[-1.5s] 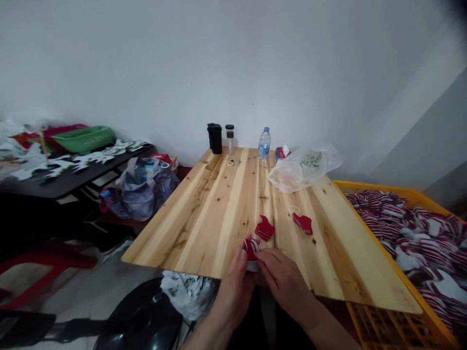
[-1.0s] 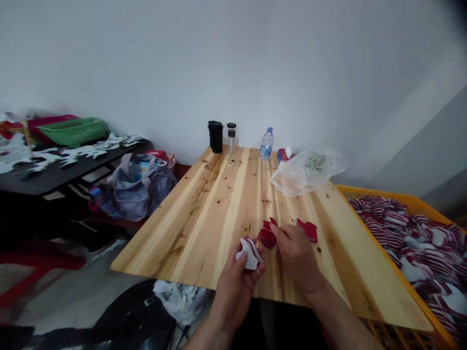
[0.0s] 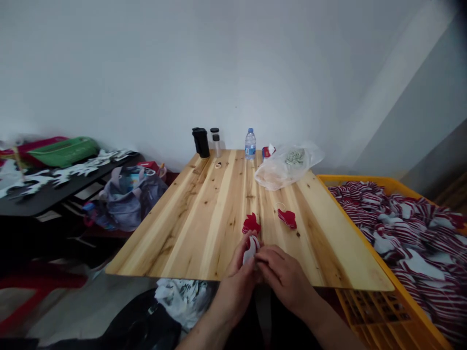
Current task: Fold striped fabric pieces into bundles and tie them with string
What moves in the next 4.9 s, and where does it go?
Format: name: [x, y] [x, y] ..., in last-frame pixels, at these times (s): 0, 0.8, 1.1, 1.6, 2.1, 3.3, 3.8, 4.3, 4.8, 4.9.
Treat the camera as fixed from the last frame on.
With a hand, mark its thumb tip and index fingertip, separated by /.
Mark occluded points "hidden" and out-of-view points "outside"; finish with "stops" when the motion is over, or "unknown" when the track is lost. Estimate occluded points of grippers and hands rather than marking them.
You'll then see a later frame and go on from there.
handful of red and white fabric pieces: [250, 250] [254, 243] [248, 242] [244, 247] [243, 250] [243, 246] [250, 246] [243, 246] [237, 245] [235, 245]
left hand: [250, 256]/[250, 236] [252, 244]/[250, 229] [245, 244]/[241, 228] [242, 245]/[242, 228] [233, 252]/[238, 235] [240, 253]/[242, 236] [245, 246]/[245, 233] [236, 254]/[240, 239] [233, 248]/[232, 235] [232, 247]/[231, 234]
right hand: [260, 266]/[254, 262] [284, 234]/[283, 238] [296, 213]/[296, 222] [282, 231]/[282, 225] [251, 266]/[242, 260] [254, 262]/[245, 257] [292, 214]/[296, 215] [249, 260]/[241, 249] [255, 232]/[248, 222] [252, 229]/[247, 221]

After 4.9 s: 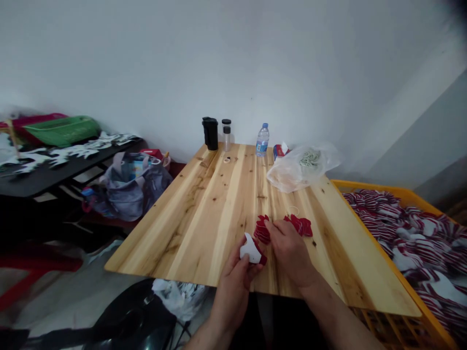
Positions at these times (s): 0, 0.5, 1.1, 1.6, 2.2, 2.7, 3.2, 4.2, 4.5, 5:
red and white fabric stack: [300, 226] [300, 226] [299, 225] [293, 226] [295, 225] [287, 224] [297, 227] [333, 237] [325, 240] [329, 247]
handful of red and white fabric pieces: [252, 251] [261, 255] [270, 254] [263, 244] hidden hidden hidden hidden hidden hidden
left hand: [250, 254]/[246, 237] [258, 262]/[258, 244] [265, 248]/[261, 234] [259, 233]/[254, 223] [264, 219]/[264, 220] [263, 223]/[260, 209] [269, 230]/[271, 217] [327, 244]/[327, 239] [325, 250]/[328, 231] [330, 261]/[336, 241]
right hand: [270, 235]/[264, 224] [267, 270]/[262, 257] [309, 225]/[306, 228] [302, 230]/[303, 228] [313, 218]/[319, 216] [287, 224]/[298, 211] [300, 230]/[297, 221] [337, 244]/[338, 217] [334, 250]/[332, 228] [331, 254]/[331, 232]

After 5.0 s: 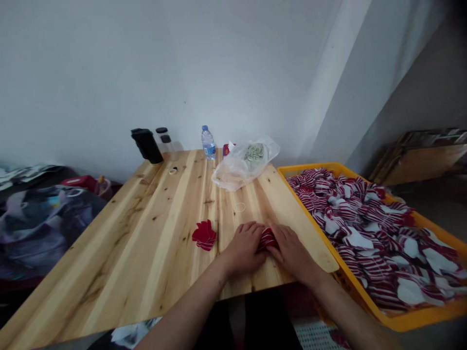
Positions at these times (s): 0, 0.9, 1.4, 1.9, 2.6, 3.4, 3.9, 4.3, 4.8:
red and white fabric stack: [267, 238] [265, 227] [266, 227] [266, 226] [265, 225] [267, 225] [264, 228] [264, 226] [240, 225]
left hand: [266, 252]/[270, 231] [268, 236]/[267, 225] [270, 236]/[268, 222] [264, 235]/[265, 219] [264, 234]/[265, 225] [263, 233]/[261, 232] [261, 236]/[260, 235] [266, 233]/[263, 225] [245, 239]/[244, 229]
right hand: [268, 244]/[266, 223] [274, 226]/[270, 212] [267, 212]/[260, 205] [266, 233]/[268, 215] [265, 229]/[265, 219] [268, 221]/[268, 213] [267, 225]/[261, 222] [269, 228]/[267, 221] [250, 242]/[248, 228]

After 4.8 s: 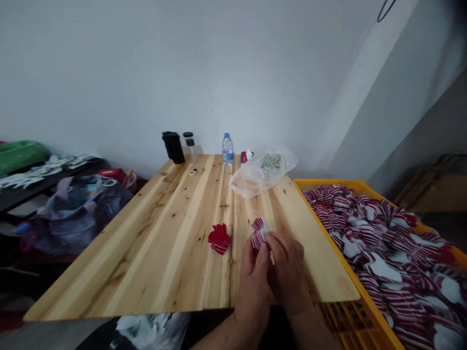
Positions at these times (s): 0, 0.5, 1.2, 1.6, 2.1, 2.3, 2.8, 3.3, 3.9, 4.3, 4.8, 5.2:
red and white fabric stack: [259, 232] [238, 244] [235, 253] [256, 260] [258, 258] [256, 259] [251, 258] [246, 285] [232, 280] [225, 256] [222, 276] [228, 264]
thin pale string loop: [252, 216] [252, 216] [258, 218] hidden hidden hidden hidden [264, 271] [268, 288] [236, 276] [249, 283] [238, 263]
left hand: [263, 247]/[262, 237] [239, 247]/[241, 242] [235, 261]/[239, 247] [260, 269]/[259, 257] [254, 268]/[256, 236] [248, 268]/[252, 233] [251, 266]/[252, 236] [252, 303]/[254, 275] [240, 293]/[239, 272] [232, 262]/[229, 248] [224, 283]/[225, 265] [231, 272]/[233, 243]
right hand: [267, 252]/[268, 236] [262, 262]/[251, 245] [259, 220]/[256, 222] [264, 249]/[261, 247] [260, 266]/[261, 245] [254, 267]/[256, 249] [260, 254]/[257, 252] [273, 262]/[269, 258] [266, 277]/[265, 277] [244, 295]/[249, 304] [254, 272]/[245, 255] [245, 278]/[232, 257]

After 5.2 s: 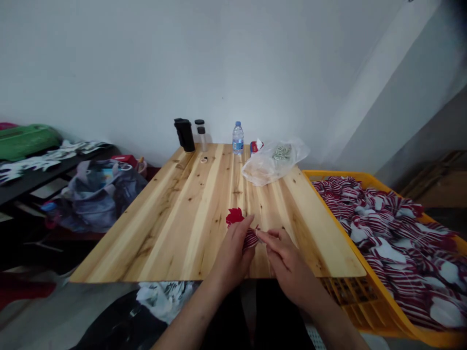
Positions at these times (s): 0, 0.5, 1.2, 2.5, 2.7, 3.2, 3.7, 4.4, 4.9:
red and white fabric stack: [250, 238] [242, 233] [238, 243] [243, 251] [246, 263] [242, 253] [257, 247] [286, 265] outside
thin pale string loop: [258, 238] [251, 243] hidden [256, 257] [254, 250] [243, 252] [258, 247] hidden hidden
left hand: [253, 245]/[255, 220] [243, 227]/[244, 226] [242, 251]/[245, 238] [241, 250]/[246, 243] [242, 261]/[249, 250] [238, 249]/[241, 240] [256, 242]/[270, 242] [283, 257]/[295, 260] [323, 323]/[329, 333]
right hand: [267, 250]/[255, 231] [252, 257]/[255, 241] [244, 261]/[241, 253] [263, 247]/[255, 249] [261, 245]/[253, 253] [265, 257]/[263, 245] [265, 258]/[270, 240] [292, 278]/[294, 253] outside/[341, 338]

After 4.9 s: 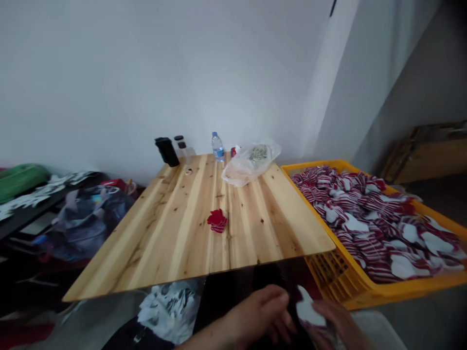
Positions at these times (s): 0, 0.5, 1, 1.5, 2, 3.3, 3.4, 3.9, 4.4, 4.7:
red and white fabric stack: [217, 221] [217, 221] [213, 227] [220, 235] [232, 274] [235, 226] stops
left hand: [286, 293]/[296, 302] [202, 237]/[205, 215] [204, 231]/[215, 220] [208, 246]/[219, 228] [224, 277]/[230, 259] [234, 234]/[234, 225] [234, 234]/[234, 220] [235, 233]/[234, 220] [231, 231]/[233, 223] [231, 233]/[233, 223]

